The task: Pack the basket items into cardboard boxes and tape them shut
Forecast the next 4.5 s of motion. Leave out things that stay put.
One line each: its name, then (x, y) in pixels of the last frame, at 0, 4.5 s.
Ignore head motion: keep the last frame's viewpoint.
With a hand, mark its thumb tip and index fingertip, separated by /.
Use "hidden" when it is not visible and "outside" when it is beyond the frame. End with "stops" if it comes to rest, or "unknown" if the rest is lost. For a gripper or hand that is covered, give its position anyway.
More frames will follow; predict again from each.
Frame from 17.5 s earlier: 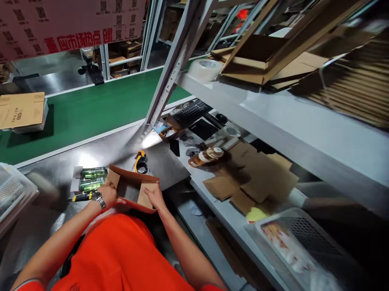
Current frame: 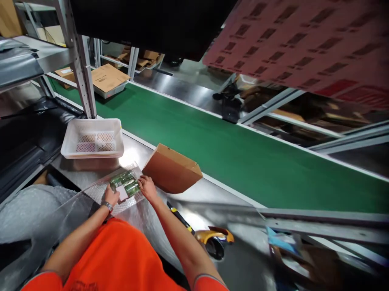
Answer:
right hand: (139, 181)/(137, 183) (170, 213)/(169, 210)

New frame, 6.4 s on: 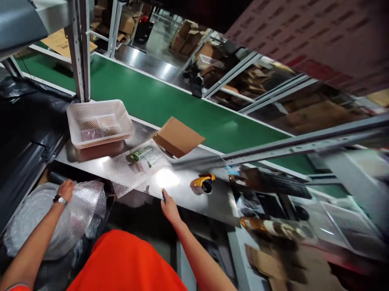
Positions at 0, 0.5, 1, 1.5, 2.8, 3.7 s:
yellow and black utility knife: (164, 196) (171, 190) stops
left hand: (70, 189)/(73, 187) (109, 186)/(108, 180) (129, 175)/(124, 173) (147, 171)/(147, 164) (152, 170)/(147, 161) (157, 171)/(151, 159)
right hand: (159, 195)/(160, 185) (172, 172)/(170, 168) (154, 156)/(153, 150) (150, 176)/(147, 168) (154, 171)/(151, 168) (196, 184)/(201, 180)

